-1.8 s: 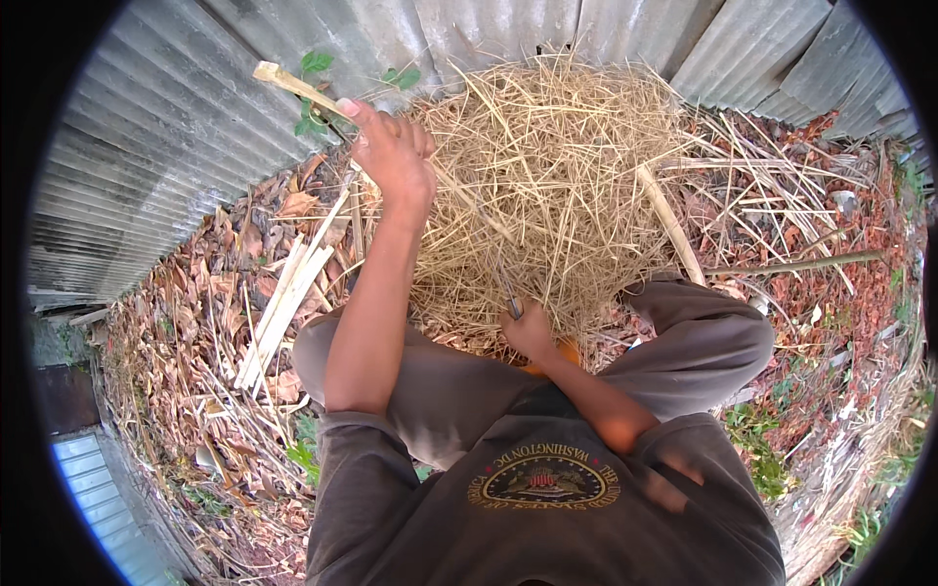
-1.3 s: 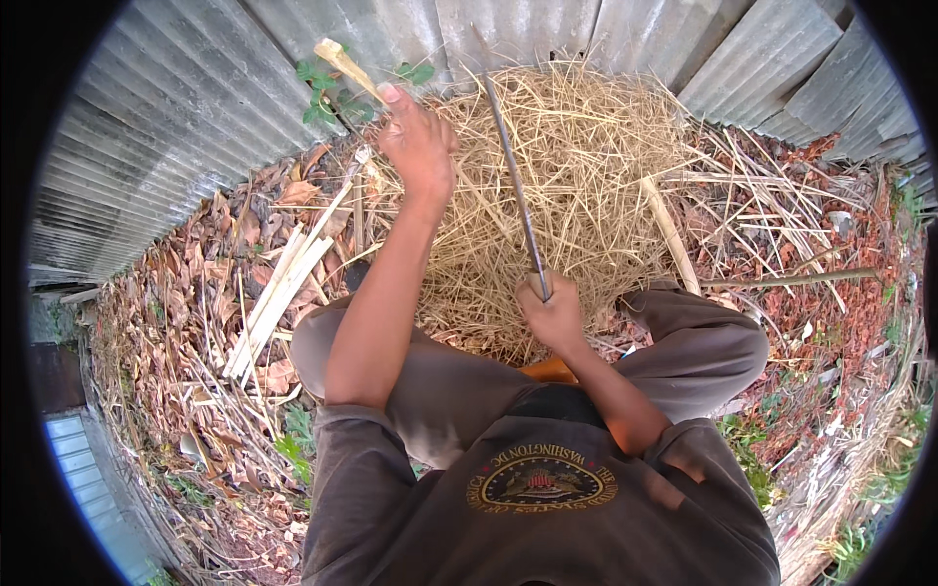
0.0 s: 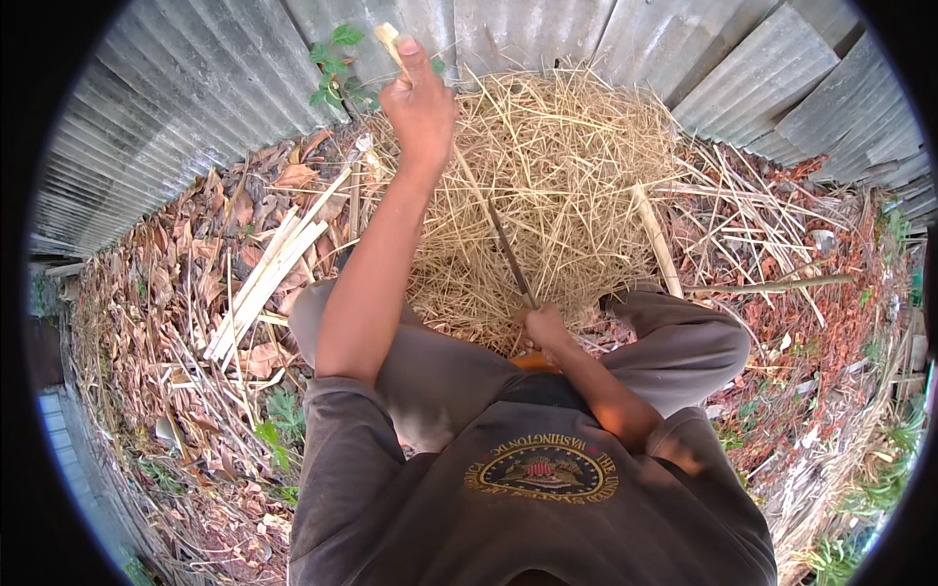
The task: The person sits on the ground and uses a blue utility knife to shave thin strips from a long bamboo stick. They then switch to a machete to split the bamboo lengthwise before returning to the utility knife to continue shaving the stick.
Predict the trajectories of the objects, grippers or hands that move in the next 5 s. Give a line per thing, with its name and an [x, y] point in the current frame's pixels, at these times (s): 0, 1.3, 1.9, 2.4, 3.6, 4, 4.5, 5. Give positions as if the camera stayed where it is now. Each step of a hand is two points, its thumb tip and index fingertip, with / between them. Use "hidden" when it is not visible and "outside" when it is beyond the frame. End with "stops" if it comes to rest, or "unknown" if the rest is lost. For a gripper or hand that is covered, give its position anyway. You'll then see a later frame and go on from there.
long bamboo strip: [447, 135] [439, 140] [453, 142] [436, 132] [383, 118] [381, 130] [369, 131] [409, 105]
machete: [511, 264] [530, 257] [512, 251] [515, 276] [455, 223] [470, 237] [478, 234] [523, 192]
left hand: [404, 44]/[423, 100] [378, 86]/[423, 134] [408, 81]/[441, 134] [373, 57]/[415, 112] [331, 93]/[373, 118] [321, 98]/[361, 121] [317, 97]/[360, 123] [362, 55]/[409, 105]
right hand: [518, 322]/[520, 326] [537, 326]/[547, 331] [519, 306]/[528, 308] [525, 323]/[531, 328] [466, 291]/[479, 305] [465, 279]/[478, 289] [482, 287]/[490, 294] [513, 277]/[520, 285]

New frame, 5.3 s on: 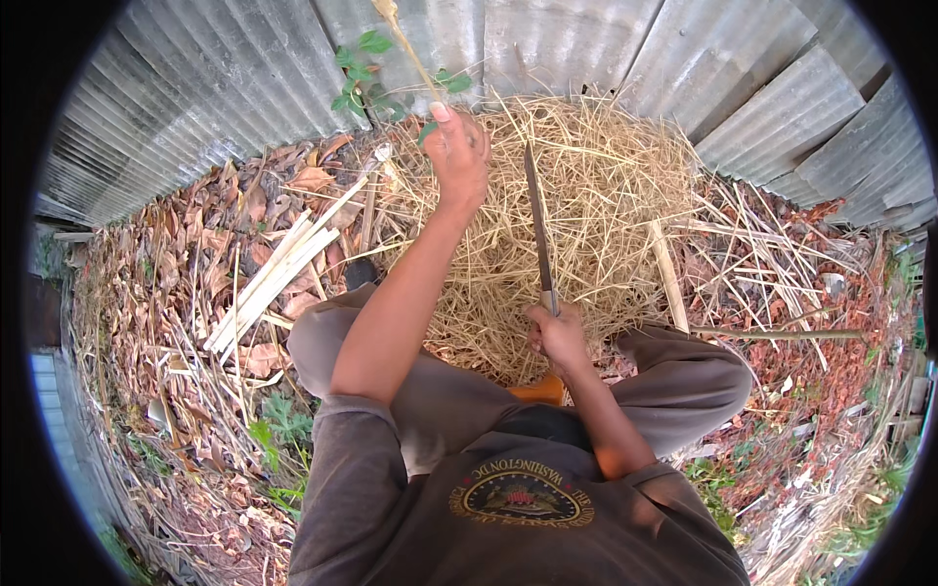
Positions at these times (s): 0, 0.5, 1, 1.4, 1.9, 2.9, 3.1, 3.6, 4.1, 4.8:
long bamboo strip: [460, 146] [468, 146] [456, 149] [435, 156] [419, 144] [452, 156] [460, 147] [476, 164] [420, 126] [423, 142]
machete: [539, 234] [504, 272] [504, 260] [547, 208] [536, 252] [498, 273] [492, 247] [493, 282] [494, 300] [540, 251]
left hand: [433, 107]/[463, 152] [448, 105]/[466, 145] [426, 103]/[455, 140] [407, 117]/[437, 155] [376, 103]/[414, 143] [423, 115]/[449, 160] [429, 112]/[455, 161] [451, 122]/[475, 176] [337, 59]/[404, 121] [392, 98]/[428, 126]
right hand: [528, 308]/[537, 317] [506, 323]/[509, 328] [498, 318]/[500, 318] [524, 291]/[534, 300] [528, 312]/[535, 319] [495, 314]/[502, 321] [489, 315]/[500, 323] [493, 315]/[504, 324] [500, 334]/[508, 338] [544, 307]/[541, 318]

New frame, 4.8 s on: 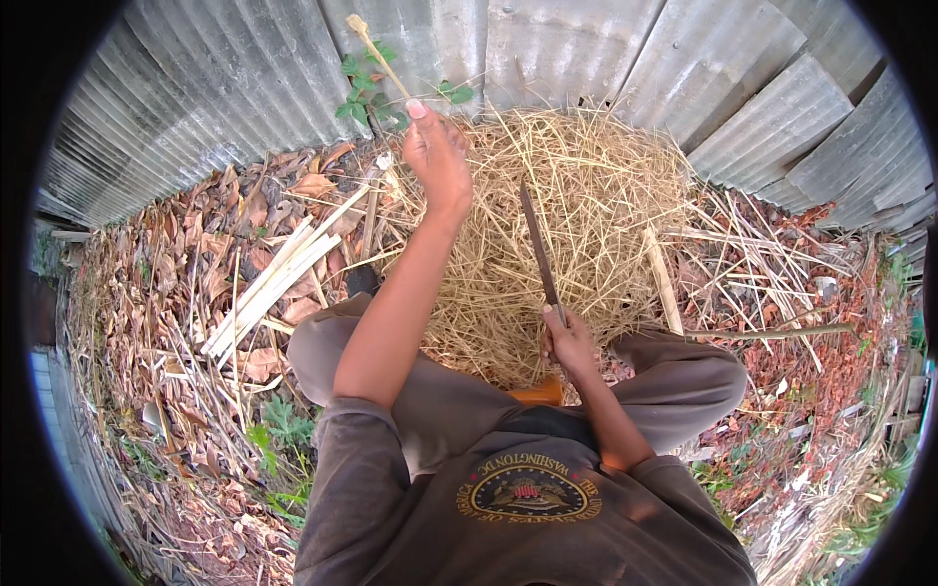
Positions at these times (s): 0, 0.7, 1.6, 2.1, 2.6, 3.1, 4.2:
long bamboo strip: [437, 146] [450, 153] [436, 186] [480, 154] [501, 139] [475, 144] [441, 201]
machete: [541, 256] [494, 244] [494, 265] [530, 256] [548, 234] [560, 228] [486, 261]
left hand: [410, 104]/[441, 132] [404, 119]/[440, 150] [367, 149]/[406, 166] [460, 129]/[485, 164] [479, 103]/[502, 134] [448, 116]/[475, 148] [374, 184]/[417, 198]
right hand: [545, 311]/[542, 322] [498, 308]/[505, 321] [491, 313]/[497, 319] [522, 302]/[528, 307] [546, 296]/[550, 302] [545, 301]/[549, 306] [499, 297]/[504, 305]

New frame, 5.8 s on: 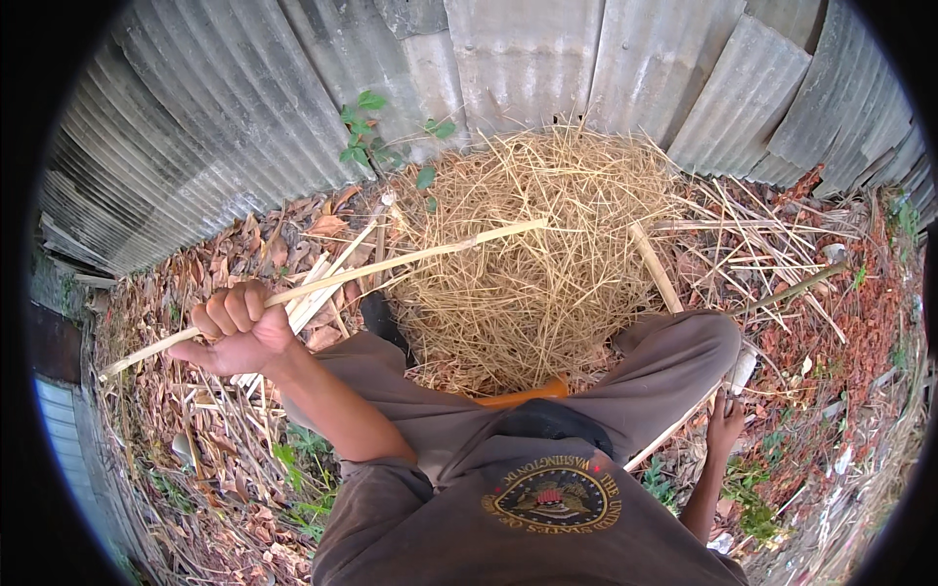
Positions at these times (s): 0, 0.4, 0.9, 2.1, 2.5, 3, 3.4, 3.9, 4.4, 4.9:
long bamboo strip: [325, 283] [394, 246] [408, 230] [406, 267] [372, 292] [384, 292] [473, 272] [494, 259] [478, 245] [478, 248]
machete: [731, 378] [689, 404] [685, 442] [691, 432] hidden hidden hidden hidden hidden hidden
blue utility knife: hidden hidden hidden hidden [699, 325] [576, 177] [565, 160] [578, 183] [550, 189] [537, 211]
left hand: [169, 354]/[219, 338] [169, 314]/[215, 314] [175, 311]/[219, 323] [212, 335]/[255, 346] [208, 401]/[250, 400] [274, 383]/[304, 359] [431, 315]/[418, 298] [509, 220]/[518, 242] [487, 209]/[497, 223] [488, 213]/[500, 226]
right hand: [721, 394]/[720, 410] [674, 429]/[668, 443] [664, 468]/[670, 475] [630, 410]/[637, 417] [694, 310]/[687, 312] [559, 139]/[560, 166] [540, 139]/[550, 154] [567, 147]/[558, 169] [527, 179]/[536, 181] [528, 205]/[534, 201]

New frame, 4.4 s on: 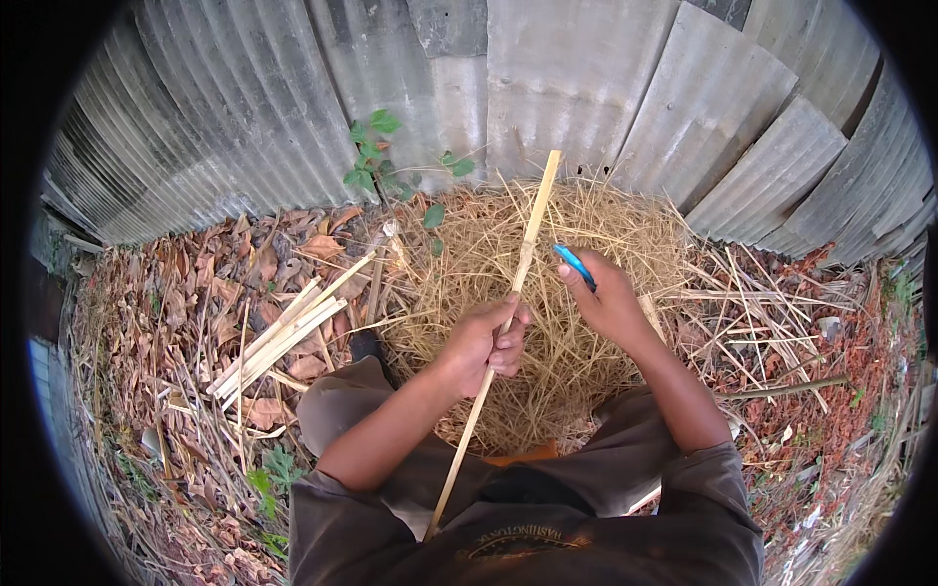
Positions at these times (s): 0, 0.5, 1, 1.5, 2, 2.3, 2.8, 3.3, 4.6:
long bamboo strip: [498, 340] [498, 344] [500, 344] [507, 347] [492, 363] [489, 356] [490, 336] [491, 341] [498, 335]
blue utility knife: [575, 267] [555, 286] [542, 302] [548, 313] [538, 312] [663, 207] [531, 297] [531, 314] [537, 313]
left hand: [513, 299]/[523, 318] [514, 305]/[526, 322] [511, 307]/[523, 331] [518, 340]/[524, 355] [510, 345]/[510, 366] [504, 353]/[506, 375] [491, 316]/[507, 337] [497, 327]/[511, 348] [499, 324]/[510, 347]
right hand: [562, 271]/[568, 268] [557, 296]/[562, 289] [536, 318]/[559, 304] [526, 332]/[573, 318] [519, 334]/[564, 309] [601, 214]/[624, 247] [505, 318]/[548, 308] [509, 336]/[552, 319] [516, 333]/[553, 317]

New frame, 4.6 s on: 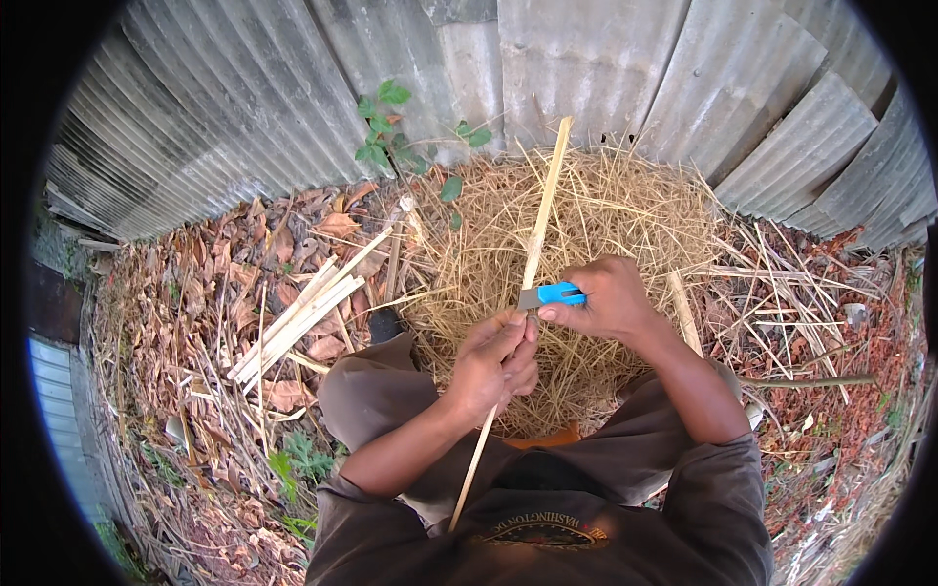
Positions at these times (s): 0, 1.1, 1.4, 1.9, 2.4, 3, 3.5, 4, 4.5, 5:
long bamboo strip: [516, 322] [504, 323] [510, 326] [509, 341] [506, 342] [483, 364] [530, 345] [519, 323] [516, 334] [517, 350]
blue utility knife: [560, 296] [559, 264] [542, 304] [554, 269] [571, 253] [695, 194] [628, 216] [589, 225] [643, 189] [616, 230]
left hand: [517, 311]/[530, 335] [507, 316]/[533, 313] [514, 322]/[524, 342] [524, 311]/[539, 310] [529, 292]/[543, 293] [508, 326]/[516, 328] [541, 330]/[561, 336] [545, 295]/[556, 283] [536, 309]/[550, 298] [539, 308]/[557, 313]
right hand: [537, 318]/[577, 299] [547, 283]/[576, 279] [519, 329]/[570, 309] [536, 296]/[583, 266] [553, 270]/[590, 249] [661, 169]/[676, 200] [601, 184]/[597, 212] [551, 234]/[569, 207] [601, 189]/[605, 205] [578, 214]/[594, 236]

